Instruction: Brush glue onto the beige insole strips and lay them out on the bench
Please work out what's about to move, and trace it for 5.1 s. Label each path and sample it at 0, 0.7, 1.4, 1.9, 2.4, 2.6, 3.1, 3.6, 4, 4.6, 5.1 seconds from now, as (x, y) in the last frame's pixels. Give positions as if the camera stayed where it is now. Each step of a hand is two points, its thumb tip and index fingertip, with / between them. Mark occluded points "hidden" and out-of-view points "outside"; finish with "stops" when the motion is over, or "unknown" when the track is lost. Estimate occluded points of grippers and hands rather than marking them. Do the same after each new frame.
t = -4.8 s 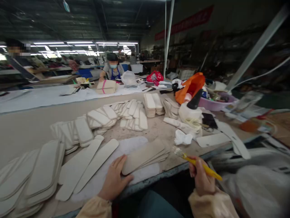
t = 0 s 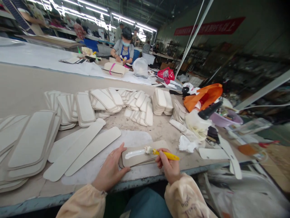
yellow-handled glue brush: (162, 154) (155, 156) (176, 150) (150, 161) (167, 158) (178, 156) (195, 153) (147, 158) (149, 157) (184, 152) (198, 157)
left hand: (128, 166)/(125, 144) (128, 166)/(125, 144) (128, 166)/(125, 144) (128, 167)/(125, 144) (128, 166)/(125, 144) (128, 166)/(126, 145) (127, 165)/(126, 145) (128, 169)/(123, 143) (128, 169)/(122, 143) (126, 166)/(125, 146) (108, 155)/(108, 144)
right hand: (161, 152)/(158, 151) (154, 156)/(150, 154) (174, 147)/(171, 147) (151, 159)/(147, 159) (164, 155)/(161, 155) (176, 153)/(173, 153) (191, 150)/(188, 148) (146, 157)/(143, 156) (146, 156)/(144, 154) (181, 149)/(179, 148) (200, 155)/(194, 153)

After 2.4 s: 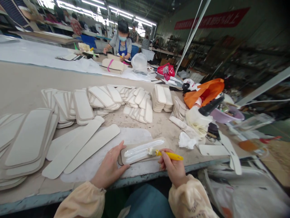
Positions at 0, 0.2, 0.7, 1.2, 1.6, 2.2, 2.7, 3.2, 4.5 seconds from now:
yellow-handled glue brush: (166, 154) (178, 153) (195, 150) (146, 155) (148, 154) (184, 149) (197, 154) (205, 156) (177, 148)
white insole strip: (74, 147) (74, 147) (74, 147) (74, 147) (74, 147) (74, 147) (74, 147) (78, 137) (152, 152)
left hand: (127, 164)/(124, 142) (127, 163)/(124, 143) (126, 162)/(125, 143) (126, 166)/(121, 140) (127, 166)/(121, 140) (125, 163)/(124, 143) (106, 153)/(106, 142) (67, 147)/(67, 150) (128, 149)/(125, 144)
right hand: (163, 152)/(160, 152) (175, 149)/(173, 150) (191, 146)/(187, 145) (144, 155)/(142, 153) (145, 153)/(143, 151) (181, 145)/(178, 144) (200, 152)/(194, 149) (205, 152)/(198, 150) (171, 148)/(173, 147)

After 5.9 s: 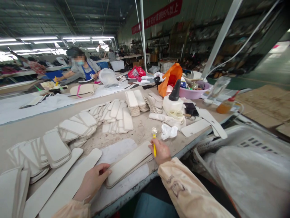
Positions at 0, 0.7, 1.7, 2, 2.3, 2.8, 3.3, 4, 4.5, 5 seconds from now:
yellow-handled glue brush: (155, 143) (146, 151) (153, 143) (155, 145) (163, 148) (175, 143) (181, 134) (185, 129) (178, 130) (179, 133)
beige insole strip: (130, 165) (130, 165) (136, 159) (133, 165) (127, 165) (135, 155) (172, 149) (169, 150) (167, 158) (168, 170)
white insole strip: (129, 162) (127, 163) (135, 158) (132, 165) (126, 164) (134, 154) (168, 148) (167, 149) (166, 157) (166, 169)
left hand: (110, 170)/(110, 169) (110, 169)/(109, 169) (133, 152)/(131, 146) (138, 147)/(137, 149) (129, 144)/(129, 144) (130, 142)/(128, 140) (160, 137)/(156, 130) (159, 159)/(160, 159) (163, 173)/(164, 168) (163, 181)/(164, 175)
right hand: (151, 146)/(151, 144) (143, 158)/(143, 152) (150, 151)/(150, 144) (149, 149)/(151, 147) (159, 147)/(158, 152) (164, 147)/(172, 144) (169, 131)/(178, 133) (175, 125)/(182, 126) (168, 129)/(176, 128) (169, 132)/(176, 131)

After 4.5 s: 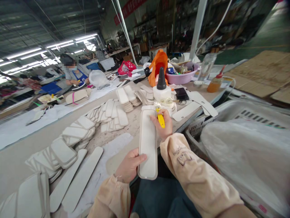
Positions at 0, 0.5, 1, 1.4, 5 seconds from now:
yellow-handled glue brush: (160, 117) (160, 119) (157, 122) (158, 129) hidden
beige insole strip: (148, 142) (148, 151) (150, 157) (113, 146) outside
white insole strip: (148, 142) (148, 151) (150, 156) (115, 144) outside
left hand: (149, 155)/(152, 152) (149, 162)/(152, 157) (149, 153)/(154, 152) (111, 140)/(117, 137) outside
right hand: (151, 117)/(159, 115) (151, 120)/(158, 118) (148, 123)/(155, 121) (153, 129)/(155, 128) unknown

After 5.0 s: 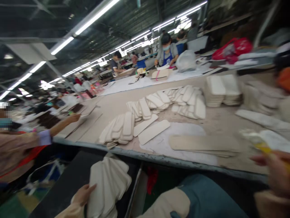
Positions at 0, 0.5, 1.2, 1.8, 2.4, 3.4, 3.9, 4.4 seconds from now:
yellow-handled glue brush: hidden (246, 152) (190, 142) (231, 144) (191, 144) (252, 149) (204, 144) (200, 143)

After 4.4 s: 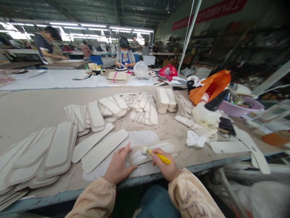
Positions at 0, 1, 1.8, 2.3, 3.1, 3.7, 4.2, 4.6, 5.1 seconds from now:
yellow-handled glue brush: (156, 155) (181, 151) (192, 155) (199, 154) (193, 150) (182, 147) (179, 147) (178, 146) (176, 147)
white insole strip: (105, 150) (105, 150) (105, 150) (110, 145) (157, 156) (154, 150) (153, 150) (152, 152) (152, 153)
left hand: (135, 166)/(130, 143) (134, 164)/(130, 144) (127, 165)/(124, 146) (102, 154)/(103, 153) (145, 152)/(145, 157) (134, 151)/(132, 148) (134, 152)/(132, 151) stops
right hand: (151, 155)/(150, 158) (180, 147)/(177, 151) (187, 149)/(184, 151) (194, 149)/(189, 150) (187, 148)/(189, 149) (174, 145)/(178, 146) (173, 146)/(175, 146) (173, 147)/(174, 146) (172, 149)/(171, 146)

